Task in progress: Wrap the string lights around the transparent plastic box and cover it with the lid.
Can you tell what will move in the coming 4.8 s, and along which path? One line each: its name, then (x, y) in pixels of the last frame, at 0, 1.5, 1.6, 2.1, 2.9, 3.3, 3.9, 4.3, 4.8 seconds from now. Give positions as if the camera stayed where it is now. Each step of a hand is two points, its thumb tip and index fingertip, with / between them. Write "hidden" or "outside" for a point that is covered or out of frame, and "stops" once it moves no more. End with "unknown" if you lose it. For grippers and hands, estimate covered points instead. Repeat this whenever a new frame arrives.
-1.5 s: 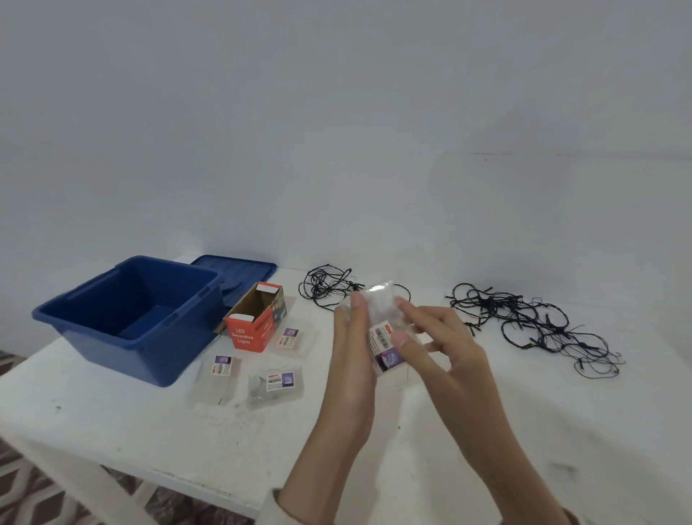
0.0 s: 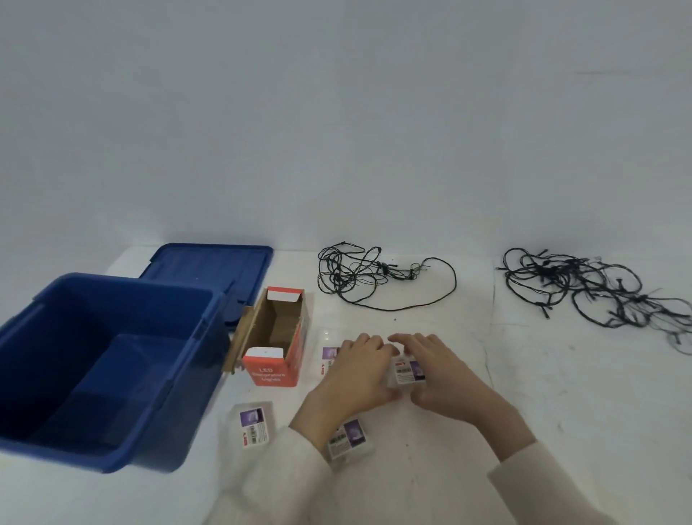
clear plastic box with purple label: (403, 370) (463, 413) stops
left hand: (405, 383)/(397, 340) outside outside outside outside outside outside outside outside
right hand: (414, 385)/(389, 333) outside outside outside outside unknown

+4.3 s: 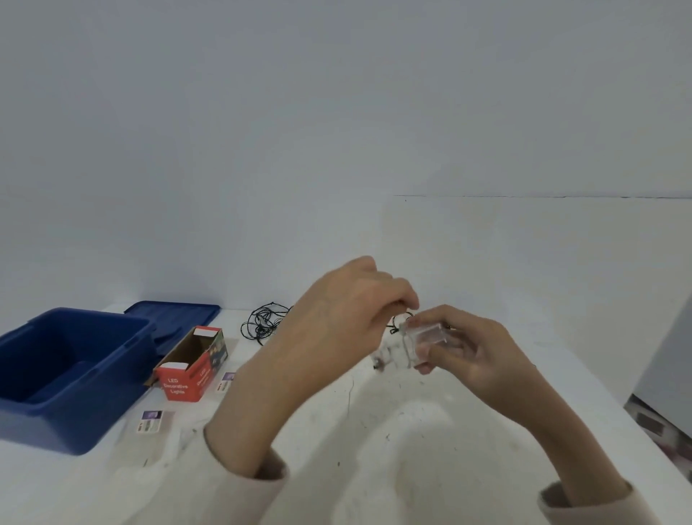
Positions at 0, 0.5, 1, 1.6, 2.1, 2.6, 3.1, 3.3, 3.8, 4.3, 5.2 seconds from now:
string lights with clear battery case: (411, 346) (392, 347) (403, 315) (416, 358) (430, 300) (428, 317) (402, 374) (401, 377) (399, 384) (406, 380) (414, 333)
left hand: (402, 304)/(412, 309) (379, 316)/(388, 308) (395, 349)/(405, 334) (396, 333)/(394, 342) (410, 352)/(429, 342) (390, 337)/(400, 341) (393, 327)/(395, 333) (395, 329)/(396, 337) (403, 331)/(402, 341) (397, 330)/(401, 340) (409, 365)/(440, 359)
right hand: (415, 346)/(405, 335) (420, 346)/(406, 327) (425, 317)/(426, 298) (426, 354)/(414, 340) (457, 307)/(449, 288) (433, 323)/(426, 312) (423, 376)/(413, 352) (420, 378)/(409, 355) (420, 384)/(409, 364) (428, 381)/(419, 361) (436, 332)/(418, 299)

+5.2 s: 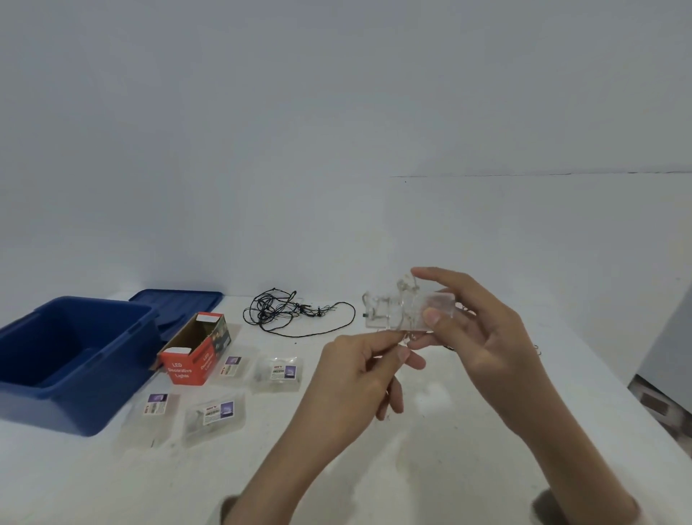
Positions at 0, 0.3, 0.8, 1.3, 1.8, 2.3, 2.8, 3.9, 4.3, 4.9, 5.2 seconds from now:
clear plastic box with purple label: (232, 367) (232, 367) (232, 367) (232, 367) (232, 367) hidden hidden (241, 264) (239, 262) (241, 269) (235, 269)
string lights with clear battery case: (407, 310) (406, 310) (416, 340) (401, 341) (332, 318) (242, 312) (255, 313) (264, 251) (258, 254) (238, 256) (226, 258)
left hand: (403, 343)/(434, 336) (402, 340)/(427, 352) (374, 332)/(404, 337) (383, 334)/(398, 322) (338, 316)/(346, 325) (240, 305)/(248, 317) (219, 370)/(247, 338) (231, 254)/(212, 220) (227, 238)/(234, 224) (222, 236)/(234, 230) (222, 237)/(248, 247)
right hand: (429, 309)/(410, 275) (426, 309)/(409, 277) (427, 335)/(411, 321) (420, 341)/(396, 327) (347, 325)/(338, 310) (239, 303)/(238, 311) (257, 308)/(256, 308) (265, 248)/(264, 252) (258, 249)/(257, 252) (240, 244)/(235, 242) (225, 249)/(206, 251)

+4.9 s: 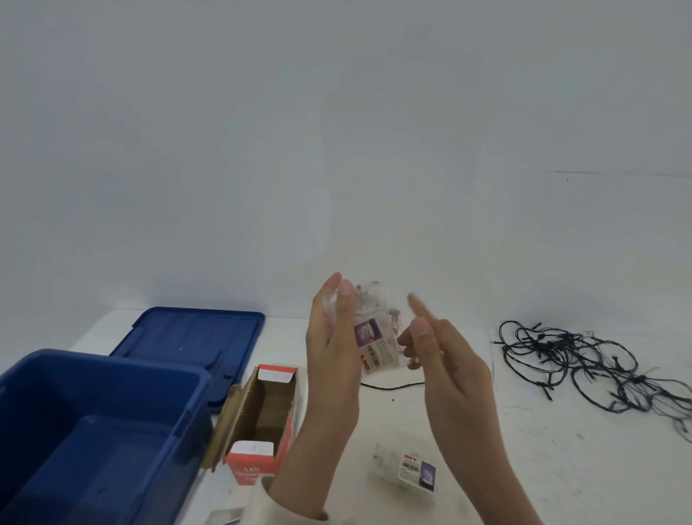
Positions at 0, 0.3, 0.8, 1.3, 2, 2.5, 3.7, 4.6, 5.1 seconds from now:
clear plastic box with purple label: (368, 330) (369, 337) (375, 333) (373, 331) (371, 329) (372, 325) (359, 410) (329, 428) (329, 428)
string lights with clear battery case: (373, 314) (372, 329) (377, 326) (374, 325) (372, 322) (372, 319) hidden hidden hidden
left hand: (350, 284)/(352, 264) (356, 289)/(373, 291) (358, 285)/(365, 284) (353, 282)/(375, 287) (357, 277)/(370, 284) (354, 273)/(365, 279) (359, 425)/(353, 377) (450, 427)/(424, 379) outside
right hand: (413, 313)/(390, 302) (392, 325)/(355, 330) (417, 335)/(414, 302) (398, 350)/(395, 323) (402, 343)/(391, 312) (408, 357)/(387, 300) (369, 433)/(332, 364) (453, 436)/(432, 403) outside

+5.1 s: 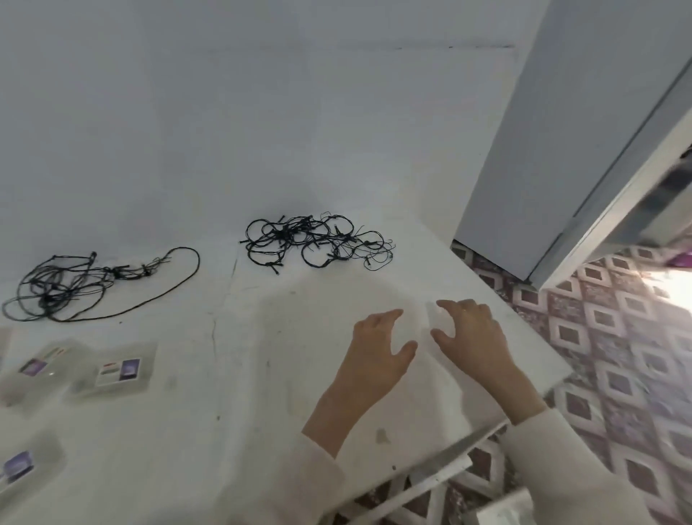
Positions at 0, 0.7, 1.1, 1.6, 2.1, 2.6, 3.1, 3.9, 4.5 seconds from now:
string lights with clear battery case: (424, 323) (352, 328) (195, 271) (226, 241) (223, 210) (253, 188) (253, 290) (270, 346) (316, 230)
left hand: (415, 337)/(402, 303) (358, 346)/(361, 338) (184, 311)/(187, 273) (147, 257)/(180, 252) (227, 246)/(251, 261) (253, 279)/(260, 244) (212, 244)/(239, 242) (223, 256)/(244, 275) (278, 301)/(298, 310)
right hand: (435, 326)/(440, 298) (354, 309)/(358, 312) (230, 272)/(213, 283) (226, 250)/(204, 234) (253, 229)/(244, 206) (278, 195)/(262, 162) (281, 288)/(249, 264) (294, 336)/(268, 319) (333, 237)/(319, 216)

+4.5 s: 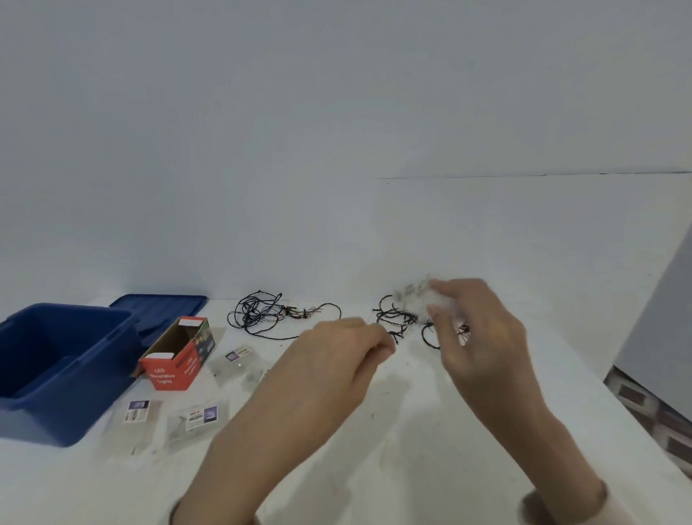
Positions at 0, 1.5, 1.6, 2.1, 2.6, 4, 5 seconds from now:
string lights with clear battery case: (424, 300) (406, 327) (411, 305) (392, 317) (335, 371) (182, 300) (185, 344)
left hand: (389, 334)/(400, 348) (383, 341)/(405, 348) (402, 349)/(423, 344) (388, 330)/(388, 338) (354, 352)/(342, 344) (189, 292)/(181, 285) (150, 439)/(164, 369)
right hand: (435, 307)/(428, 291) (422, 339)/(413, 316) (435, 311)/(421, 298) (400, 314)/(399, 304) (352, 361)/(343, 353) (194, 300)/(189, 293) (186, 341)/(186, 332)

